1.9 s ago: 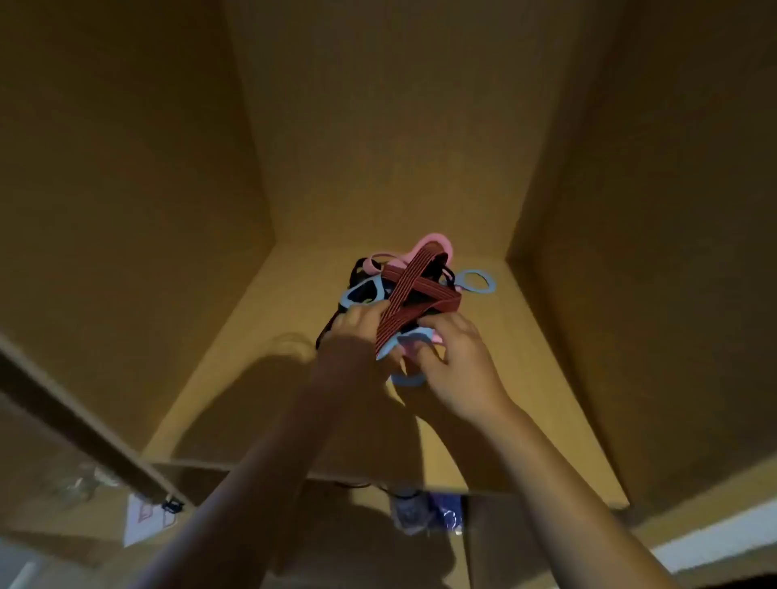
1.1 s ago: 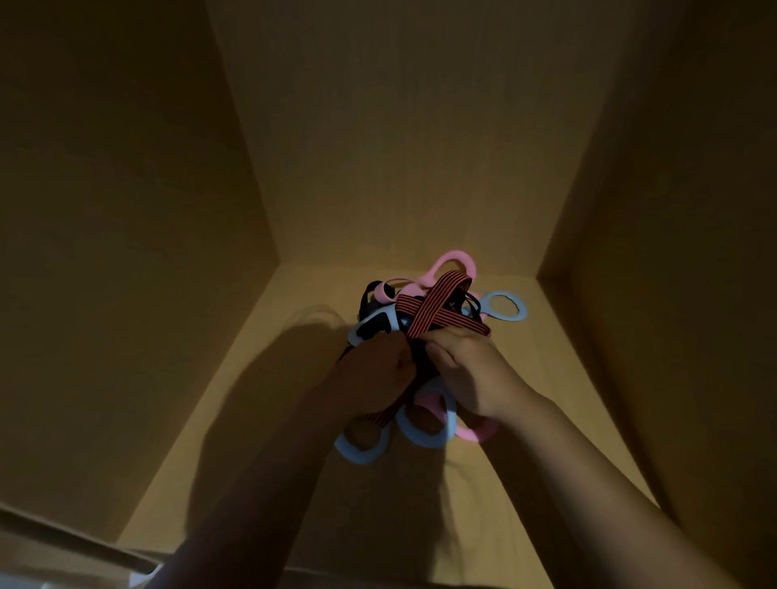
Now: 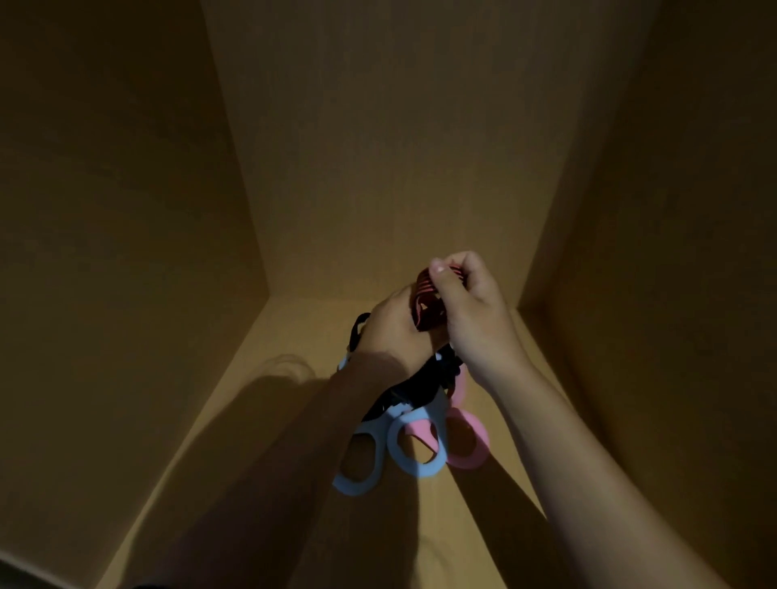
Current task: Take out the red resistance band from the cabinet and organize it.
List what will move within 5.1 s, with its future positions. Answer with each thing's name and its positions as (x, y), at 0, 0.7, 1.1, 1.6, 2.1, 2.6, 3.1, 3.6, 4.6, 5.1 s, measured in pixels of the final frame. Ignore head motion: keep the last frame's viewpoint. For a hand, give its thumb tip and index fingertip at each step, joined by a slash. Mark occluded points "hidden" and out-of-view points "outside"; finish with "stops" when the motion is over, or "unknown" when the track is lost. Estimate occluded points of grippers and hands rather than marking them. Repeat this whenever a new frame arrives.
red striped resistance band: (431, 295) (431, 214) (430, 234) (422, 269) (433, 264) (439, 298) (461, 322) (437, 333) (464, 347) (461, 359)
bundle of black cords: (413, 386) (413, 386) (413, 386) (413, 386) (413, 386) (413, 386) (400, 375) (401, 374) (392, 383) (402, 408)
left hand: (447, 314)/(448, 302) (404, 184)/(421, 201) (442, 234)/(460, 259) (425, 197)/(415, 230) (393, 238)/(423, 267) (413, 352)/(416, 339) (413, 346)/(419, 352) (399, 342)/(401, 338) (399, 367)/(386, 390) (393, 358)/(380, 339)
right hand: (427, 257)/(428, 278) (417, 292)/(401, 304) (435, 233)/(421, 233) (436, 237)/(401, 268) (419, 260)/(406, 266) (464, 270)/(453, 295) (460, 319)/(444, 331) (433, 332)/(420, 343) (439, 356)/(442, 359) (416, 377)/(432, 379)

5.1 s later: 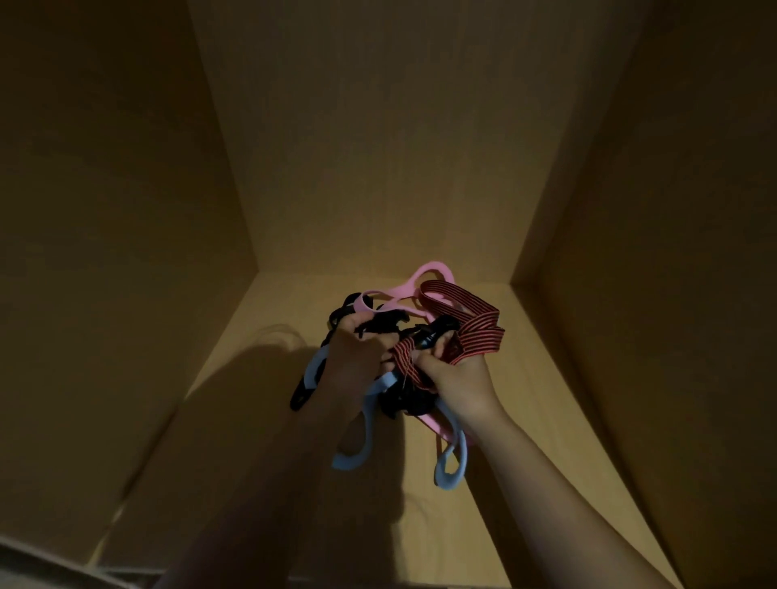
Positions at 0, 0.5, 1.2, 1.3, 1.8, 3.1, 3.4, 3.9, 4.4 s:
red striped resistance band: (461, 332) (437, 319) (463, 299) (461, 302) (437, 326) (376, 303) (371, 288) (365, 294) (356, 309)
left hand: (392, 332)/(378, 312) (391, 317)/(399, 308) (423, 335)/(427, 325) (409, 320)/(417, 328) (403, 319)/(414, 313) (346, 302)/(349, 299) (329, 287)/(325, 290) (300, 313)/(310, 305) (305, 301)/(300, 292)
right hand: (415, 351)/(432, 352) (415, 295)/(423, 307) (423, 273)/(419, 304) (416, 276)/(411, 308) (379, 363)/(381, 383) (430, 362)/(417, 353) (440, 330)/(426, 325) (477, 293)/(468, 289) (472, 328)/(462, 321)

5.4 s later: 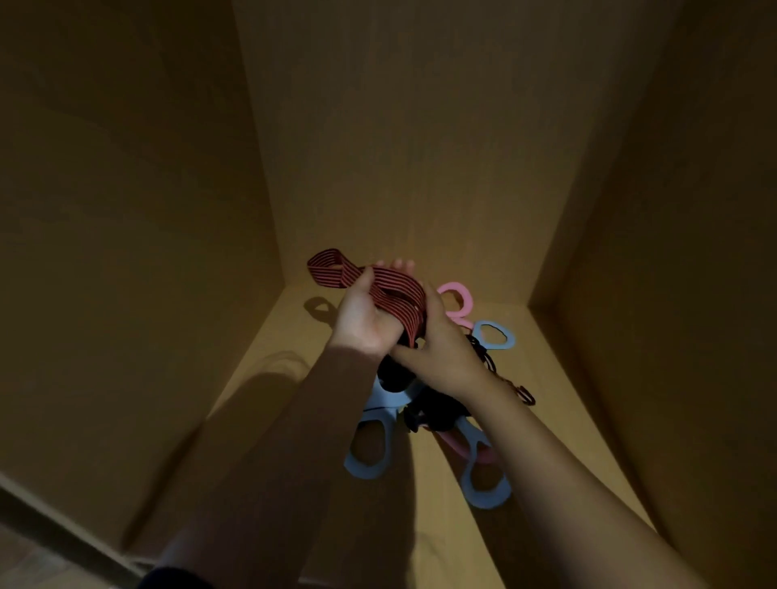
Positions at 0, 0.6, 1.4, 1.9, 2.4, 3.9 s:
red striped resistance band: (391, 291) (392, 180) outside (452, 87) (427, 118) (343, 247)
left hand: (377, 267)/(393, 263) (371, 138)/(387, 147) outside outside outside (392, 270)/(360, 225)
right hand: (382, 343)/(405, 280) (457, 254)/(451, 263) outside (463, 32)/(425, 58) (398, 153)/(391, 156) (332, 194)/(351, 183)

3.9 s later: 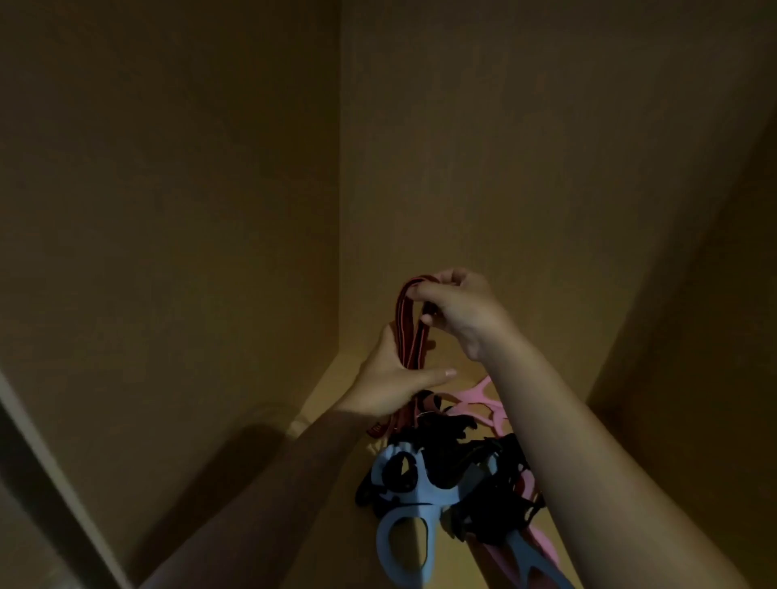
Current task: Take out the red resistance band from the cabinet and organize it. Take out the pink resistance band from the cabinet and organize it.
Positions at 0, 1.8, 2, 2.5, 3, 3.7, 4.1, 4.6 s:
red striped resistance band: (410, 340) (328, 397) stops
pink resistance band: (467, 398) (476, 387) (475, 388) (515, 390) (611, 468) (579, 479) (587, 481) (567, 461)
pink resistance band: (524, 510) (524, 510) (524, 510) (524, 510) (524, 510) (524, 510) (512, 530) (506, 527)
bundle of black cords: (461, 474) (440, 460) (459, 464) (488, 472) (476, 470) (484, 455) (433, 455) (411, 448)
left hand: (454, 365)/(426, 317) (400, 394)/(399, 387) (430, 405)/(434, 414) (473, 423)/(476, 413) (551, 495)/(537, 433) (475, 434)/(482, 410) (442, 450)/(449, 424) (431, 462)/(440, 425)
right hand: (406, 290)/(424, 282) (417, 384)/(414, 377) (426, 404)/(431, 411) (538, 368)/(534, 381) (644, 417)/(625, 423) (602, 456)/(595, 466) (519, 480)/(528, 492) (517, 469)/(519, 479)

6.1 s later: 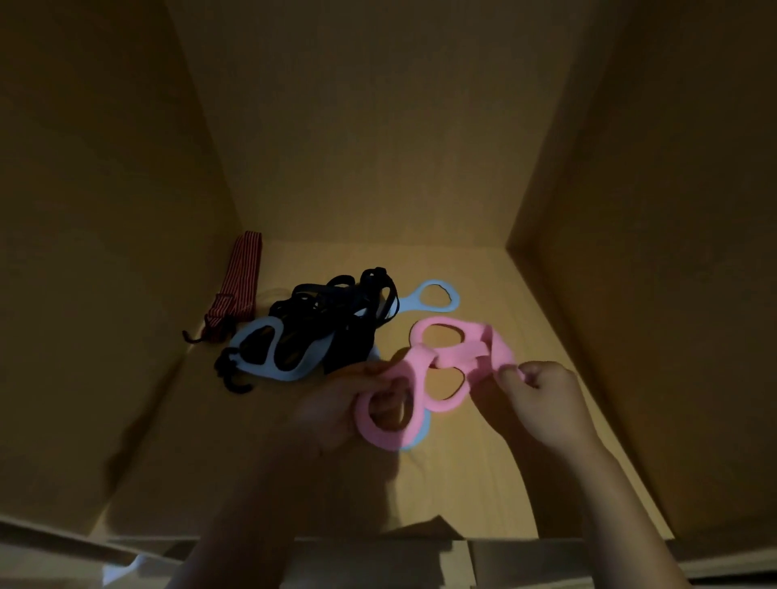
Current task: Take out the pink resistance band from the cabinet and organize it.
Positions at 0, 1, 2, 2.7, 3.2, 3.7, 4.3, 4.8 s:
pink resistance band: (476, 353) (463, 370) (473, 392) (445, 356) (426, 237) (443, 177) (427, 204) (431, 201)
pink resistance band: (415, 367) (413, 368) (436, 324) (436, 305) (424, 220) (441, 159) (431, 193) (434, 193)
left hand: (391, 387)/(406, 375) (389, 383)/(393, 388) (400, 254)/(418, 270) (427, 227)/(432, 236) (389, 133)/(406, 151) (429, 90)/(442, 128) (425, 114)/(434, 134) (433, 156)/(455, 180)
right hand: (504, 364)/(522, 402) (442, 319)/(451, 309) (426, 290)/(423, 293) (407, 284)/(414, 291) (421, 144)/(401, 151) (416, 46)/(396, 75) (435, 55)/(411, 75) (454, 57)/(423, 81)

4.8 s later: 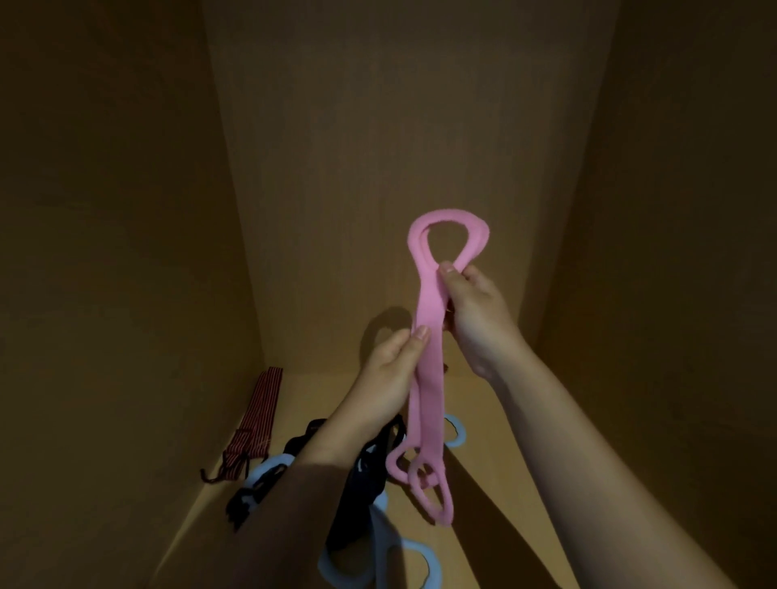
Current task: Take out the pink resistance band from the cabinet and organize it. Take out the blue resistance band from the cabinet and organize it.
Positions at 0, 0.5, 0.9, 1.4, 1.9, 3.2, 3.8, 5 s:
pink resistance band: (429, 364) (434, 380) (413, 374) (433, 408) (496, 418) (506, 435) (509, 419) (509, 419)
pink resistance band: (429, 364) (434, 380) (413, 374) (432, 408) (495, 418) (506, 435) (509, 419) (509, 419)
blue resistance band: (391, 540) (391, 540) (391, 540) (391, 540) (391, 540) hidden (462, 430) (391, 493)
bundle of black cords: (358, 474) (358, 474) (358, 474) (358, 474) (358, 474) (358, 474) (358, 474) (314, 485)
left hand: (429, 326)/(448, 342) (451, 361)/(462, 366) (430, 355)/(442, 362) (457, 404)/(462, 386) (512, 361)/(532, 357) (495, 394)/(483, 388) (458, 425)/(459, 418) (341, 511)/(331, 495)
right hand: (439, 262)/(419, 276) (443, 277)/(428, 289) (466, 337)/(463, 351) (462, 369)/(451, 368) (505, 380)/(486, 385) (513, 418)/(515, 421) (482, 432)/(479, 433) (392, 488)/(398, 512)

